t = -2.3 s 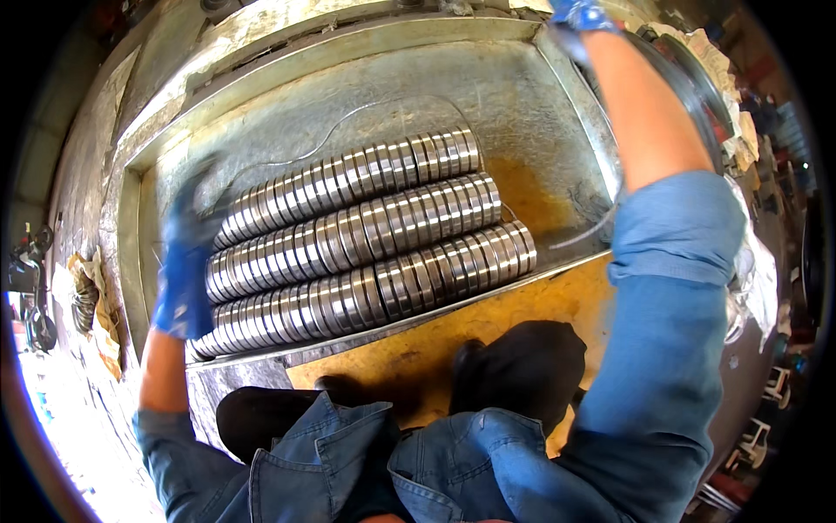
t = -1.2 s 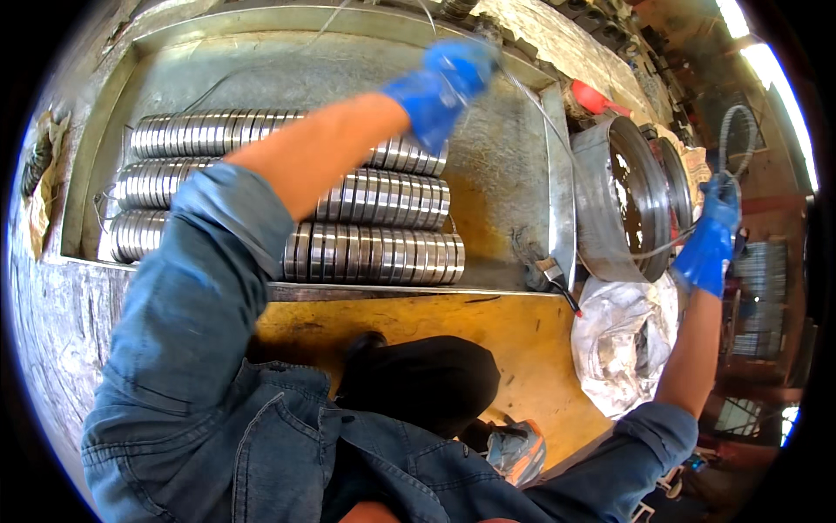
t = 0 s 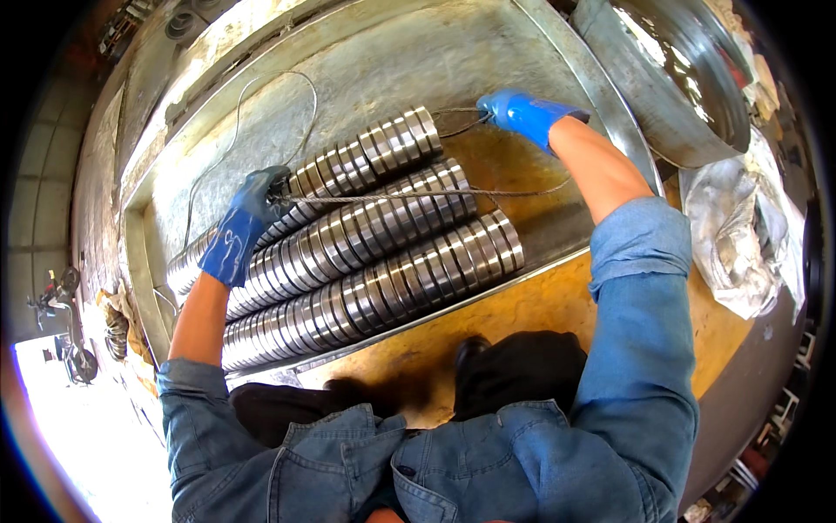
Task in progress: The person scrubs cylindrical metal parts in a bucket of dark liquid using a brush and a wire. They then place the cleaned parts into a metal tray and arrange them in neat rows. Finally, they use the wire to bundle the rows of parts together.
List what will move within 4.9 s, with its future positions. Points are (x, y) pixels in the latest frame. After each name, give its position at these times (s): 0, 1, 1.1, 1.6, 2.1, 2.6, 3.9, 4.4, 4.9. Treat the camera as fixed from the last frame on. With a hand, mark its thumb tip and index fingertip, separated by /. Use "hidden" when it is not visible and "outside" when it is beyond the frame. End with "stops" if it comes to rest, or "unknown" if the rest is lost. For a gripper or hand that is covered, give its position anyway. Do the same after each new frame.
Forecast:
braided steel wire sling: (444, 194) (418, 228) (424, 223) (387, 177) (395, 175) (396, 166) (536, 147) (518, 157) (496, 104)
left hand: (286, 202)/(284, 170) (281, 186)/(285, 172) (283, 183)/(288, 169) (274, 179)/(278, 167) (274, 188)/(281, 182) (279, 187)/(291, 176) (312, 187)/(299, 147) unknown
right hand: (492, 115)/(488, 114) (520, 143)/(515, 145) (537, 153)/(528, 158) (486, 145)/(490, 149) (479, 135)/(486, 137) (471, 150)/(478, 154) (544, 71)/(529, 76) (483, 104)/(483, 103) (481, 107)/(473, 112)

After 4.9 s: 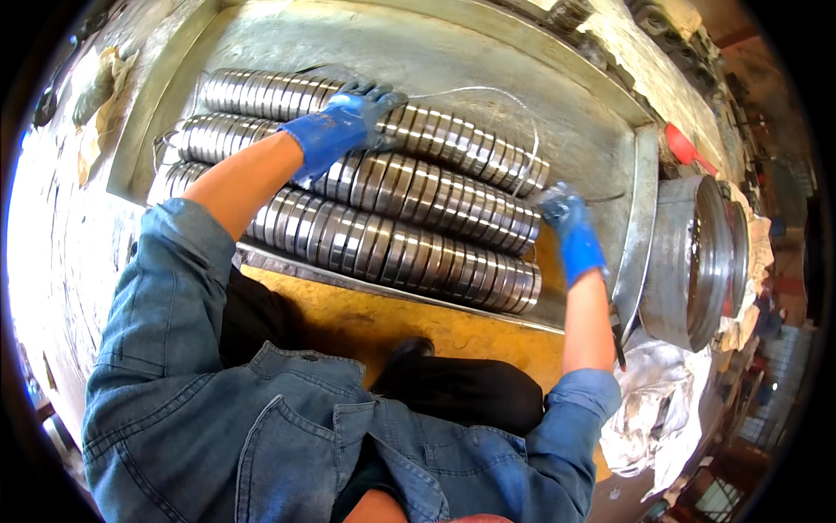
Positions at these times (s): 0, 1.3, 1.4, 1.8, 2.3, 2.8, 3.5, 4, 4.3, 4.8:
braided steel wire sling: (581, 200) (543, 213) (539, 214) (561, 228) (545, 217) (533, 217) (560, 219) stops
looped steel wire sling: (161, 146) (161, 146) (161, 146) (161, 146) (161, 146) (182, 136) (193, 130) (193, 116) (196, 122) (149, 141)
left hand: (396, 140)/(408, 94) (400, 143)/(408, 100) (402, 142)/(410, 97) (400, 142)/(408, 101) (223, 60)/(226, 39) (174, 117)/(181, 130) (175, 117)/(178, 122) (179, 109)/(180, 101) (171, 152)/(167, 147) (141, 125)/(149, 117)
right hand: (573, 194)/(562, 190) (565, 196)/(557, 197) (561, 194)/(554, 196) (592, 193)/(610, 192) (582, 188)/(572, 184) (575, 191)/(575, 181) (606, 224)/(617, 210) (623, 241)/(633, 232) (620, 236)/(633, 225) (630, 246)/(643, 235)

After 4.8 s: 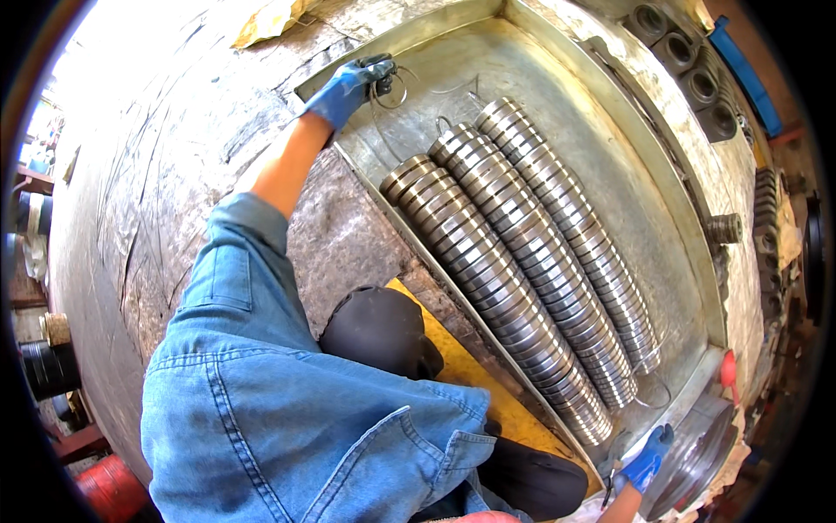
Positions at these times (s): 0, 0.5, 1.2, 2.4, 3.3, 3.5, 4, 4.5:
braided steel wire sling: (657, 403) (657, 403) (657, 403) (464, 96) (456, 101) (504, 72) (546, 68) (414, 18)
looped steel wire sling: (387, 98) (426, 117) (405, 99) (432, 144) stops
left hand: (380, 70)/(387, 66) (436, 106)/(421, 108) (418, 77)/(415, 72) (426, 112)/(416, 103) (400, 98)/(403, 98) (369, 39)/(374, 36) (355, 90)/(361, 80) (301, 73)/(301, 75)
right hand: (661, 422)/(672, 418) (665, 413)/(675, 410) (626, 345)/(633, 324) (490, 212)/(503, 179) (488, 213)/(498, 183) (488, 213)/(493, 186) (567, 387)/(579, 371) outside

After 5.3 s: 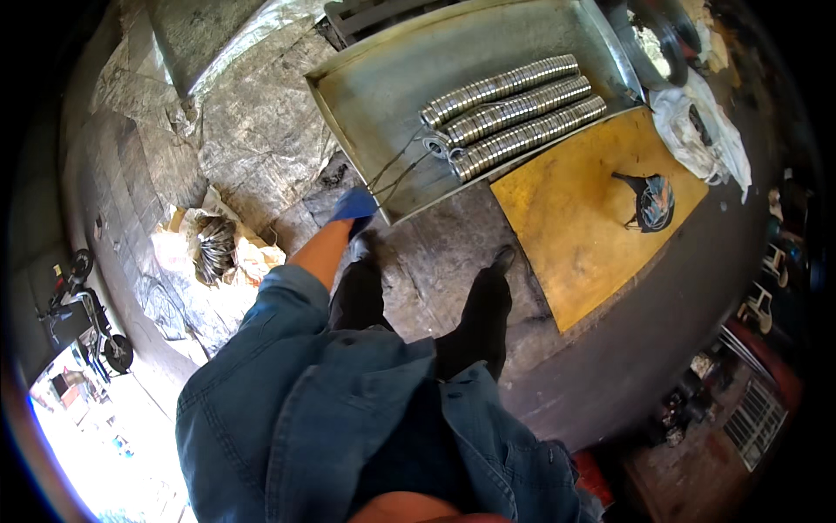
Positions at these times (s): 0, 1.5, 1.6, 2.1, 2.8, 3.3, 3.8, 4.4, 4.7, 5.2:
braided steel wire sling: (396, 167) (399, 189) (397, 185) (390, 176) (370, 179) (365, 196) (357, 190) (358, 173) (363, 183) (367, 184)
looped steel wire sling: (444, 148) hidden hidden hidden hidden (462, 150) (457, 181) (461, 179) hidden hidden
left hand: (365, 206)/(364, 206) (359, 230)/(356, 232) (361, 225)/(357, 229) (351, 206)/(345, 214) (309, 206)/(305, 210) (299, 228)/(301, 227) (297, 218)/(299, 217) (291, 209)/(294, 211) (288, 222)/(292, 219) (300, 225)/(301, 230)
right hand: (542, 440)/(542, 443) (445, 445)/(447, 445) (436, 450)/(438, 450) (450, 418)/(449, 419) (453, 199)/(464, 197) (454, 150)/(462, 157) (439, 193)/(439, 196) (426, 203)/(434, 198) (422, 227)/(430, 223) (486, 253)/(488, 252)

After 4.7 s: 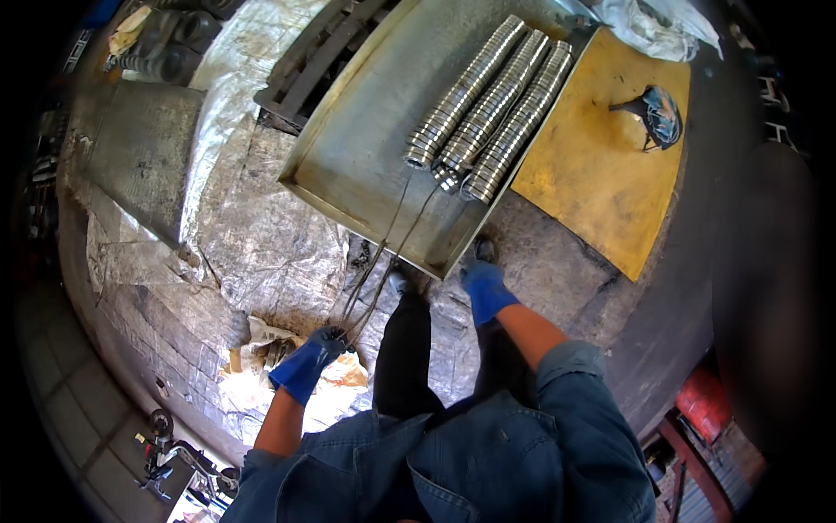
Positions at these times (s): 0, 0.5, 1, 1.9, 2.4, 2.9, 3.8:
braided steel wire sling: (381, 261) (386, 262) (369, 282) (388, 263) (388, 254) (408, 262) (485, 302)
left hand: (339, 345)/(340, 341) (351, 340)/(355, 343) (375, 348)/(379, 353) (370, 331)/(374, 336) (366, 302)/(363, 303) (389, 312)/(393, 326) (381, 383)/(390, 381)
right hand: (462, 270)/(466, 260) (541, 271)/(542, 267) (590, 375)/(592, 370) (580, 400)/(581, 398) (629, 325)/(630, 319) (623, 402)/(623, 404) (635, 448)/(634, 436)

